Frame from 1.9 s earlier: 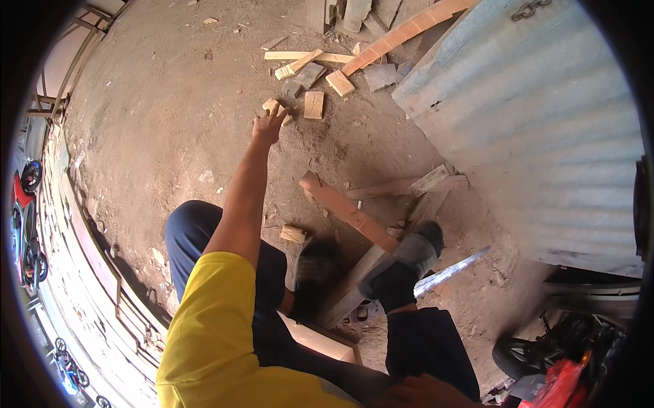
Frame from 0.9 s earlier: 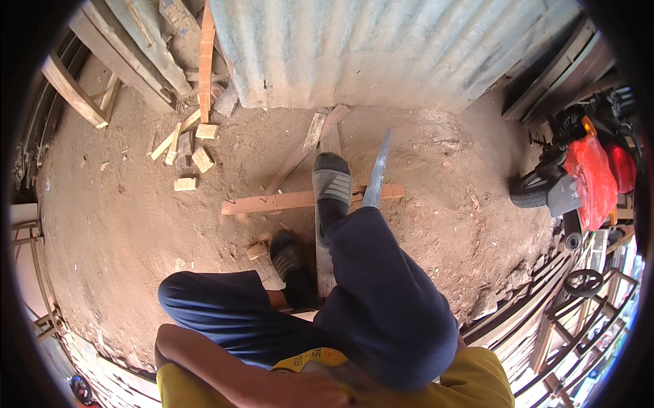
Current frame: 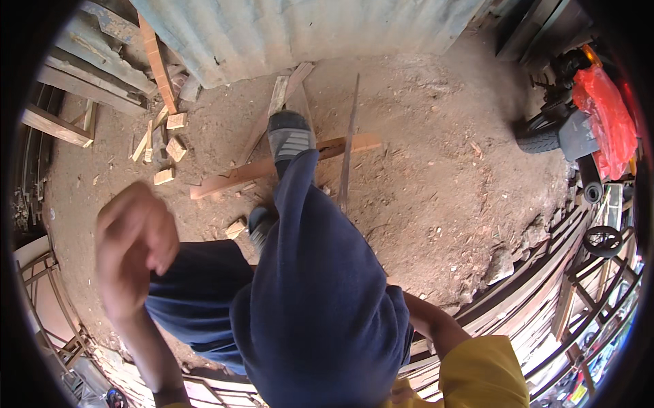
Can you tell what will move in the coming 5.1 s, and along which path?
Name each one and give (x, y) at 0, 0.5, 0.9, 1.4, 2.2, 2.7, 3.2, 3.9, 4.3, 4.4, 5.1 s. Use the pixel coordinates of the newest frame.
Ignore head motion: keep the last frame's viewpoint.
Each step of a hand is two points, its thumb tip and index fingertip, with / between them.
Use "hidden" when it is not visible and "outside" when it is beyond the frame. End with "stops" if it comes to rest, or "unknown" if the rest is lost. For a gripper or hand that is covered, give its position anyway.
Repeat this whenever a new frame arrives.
hand saw with black handle: (346, 163) (355, 176) (365, 179) (360, 179) (376, 187) (383, 204) (381, 205) (359, 157) (356, 149) (362, 164) (360, 149)
long reddish wooden plank: (266, 167) (317, 147) (318, 147) (314, 146) (314, 147) (320, 149) stops
left hand: (115, 206)/(131, 244) (264, 171)/(260, 144) (272, 164)/(266, 137) (266, 162)/(261, 141) (252, 169)/(250, 156) (262, 175)/(263, 155) (266, 176)/(263, 154) (264, 175)/(260, 155) (263, 173)/(261, 157) (260, 171)/(259, 156) (263, 166)/(259, 155)
right hand: (291, 277)/(292, 264) (365, 230)/(367, 238) (378, 228)/(383, 239) (372, 235)/(375, 241) (388, 237)/(389, 245) (404, 262)/(405, 272) (401, 256)/(403, 267) (379, 201)/(384, 215) (373, 198)/(375, 203) (381, 213)/(383, 218) (374, 191)/(375, 198)

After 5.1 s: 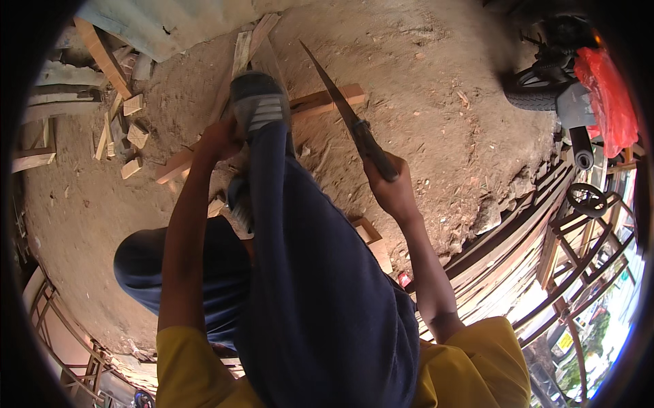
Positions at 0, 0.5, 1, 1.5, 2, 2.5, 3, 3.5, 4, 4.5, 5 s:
hand saw with black handle: (349, 115) (344, 106) (351, 119) (360, 149) (357, 150) (352, 154) (348, 130) (345, 116) (338, 106) (345, 123) (345, 124)
long reddish wooden plank: (298, 107) (301, 108) (300, 105) (293, 109) (293, 109) (294, 111) (291, 108) (233, 146) stops
left hand: (238, 137)/(231, 126) (239, 141)/(232, 130) (238, 134)/(232, 127) (228, 136)/(227, 127) (224, 141)/(225, 129) (226, 138)/(226, 127) (227, 131)/(224, 120) outside outside unknown
right hand: (367, 162)/(369, 169) (361, 153)/(365, 161) (368, 171)/(370, 178) (379, 198)/(378, 199) (372, 203)/(372, 203) (365, 207)/(364, 205) (363, 182)/(364, 189) (358, 168)/(361, 177) (350, 155)/(354, 163) (353, 171)/(356, 181) (359, 178)/(359, 186)

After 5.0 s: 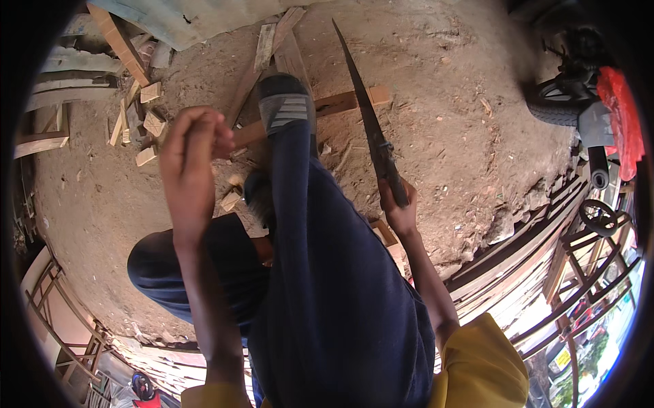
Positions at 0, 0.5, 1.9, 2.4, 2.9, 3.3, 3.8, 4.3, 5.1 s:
hand saw with black handle: (372, 124) (374, 136) (364, 98) (368, 104) (370, 126) (375, 153) stops
left hand: (209, 115)/(218, 118) (276, 149)/(253, 115) (280, 133)/(259, 111) (279, 132)/(259, 111) (259, 129)/(254, 115) stops
right hand: (382, 181)/(381, 189) (385, 190)/(383, 192) (377, 142)/(379, 155) (377, 155)/(378, 164) (379, 177)/(379, 184) (381, 206)/(381, 208) stops

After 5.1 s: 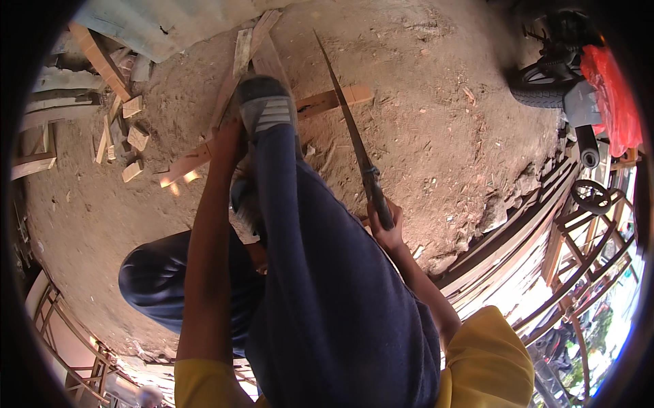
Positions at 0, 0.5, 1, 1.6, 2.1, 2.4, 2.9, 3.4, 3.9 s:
hand saw with black handle: (361, 148) (362, 152) (362, 144) (367, 151) (363, 151) (345, 97) (353, 119) (356, 127) (361, 144)
right hand: (369, 205)/(370, 208) (373, 206)/(374, 211) (374, 200)/(374, 205) (382, 209)/(381, 217) (372, 207)/(375, 211) (354, 141)/(359, 152) (360, 173)/(365, 182) (366, 181)/(367, 187) (373, 197)/(373, 202)

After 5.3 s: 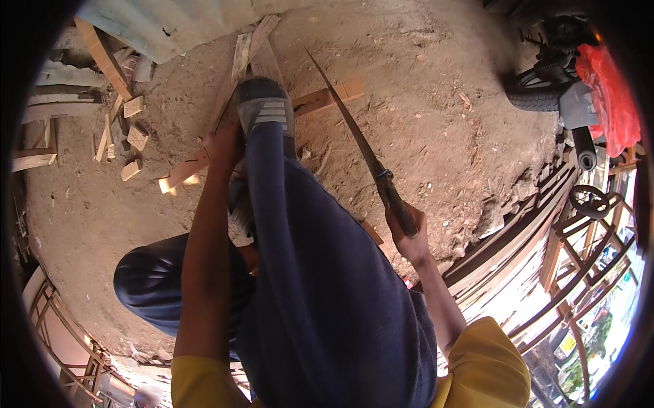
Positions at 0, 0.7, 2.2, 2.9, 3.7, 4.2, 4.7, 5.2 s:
hand saw with black handle: (368, 153) (356, 153) (355, 140) (352, 124) (344, 104) (349, 113) (344, 103) (342, 108)
long reddish wooden plank: (300, 105) (302, 124) (299, 118) (302, 116) stops
left hand: (241, 139)/(241, 119) (230, 141)/(240, 123) (242, 157)/(241, 133) (239, 152)/(236, 130) (246, 151)/(241, 126) stops
right hand: (388, 211)/(388, 215) (373, 204)/(373, 215) (371, 190)/(374, 200) (371, 175)/(374, 184) (356, 148)/(358, 159) (363, 154)/(364, 166) (358, 142)/(361, 153) (350, 156)/(354, 166)

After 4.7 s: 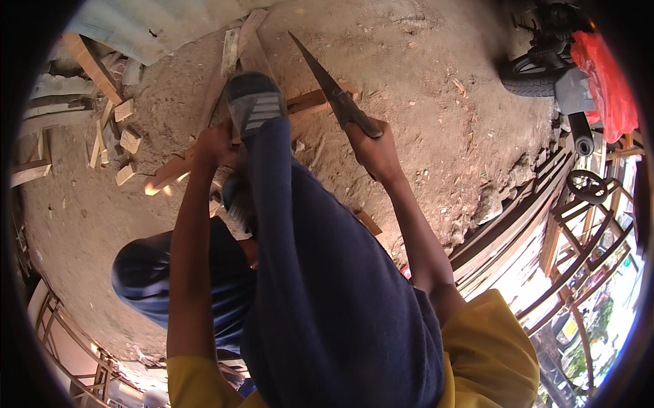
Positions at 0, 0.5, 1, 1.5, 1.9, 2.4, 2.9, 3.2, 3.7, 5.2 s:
hand saw with black handle: (334, 94) (332, 99) (333, 95) (333, 98) (349, 131) (348, 128) (343, 124) (343, 120) (337, 104) (337, 98)
left hand: (233, 147)/(228, 123) (234, 146)/(230, 122) (232, 143)/(228, 123) (233, 139)/(229, 123) (237, 139)/(229, 121) (231, 184)/(230, 181) unknown
right hand: (351, 132)/(354, 143) (343, 146)/(348, 156) (353, 139)/(353, 150) (354, 141)/(356, 154) (365, 184)/(368, 191) (361, 180)/(362, 184) (362, 176)/(362, 181) (353, 175)/(354, 180) (352, 153)/(355, 162) (350, 150)/(352, 157)

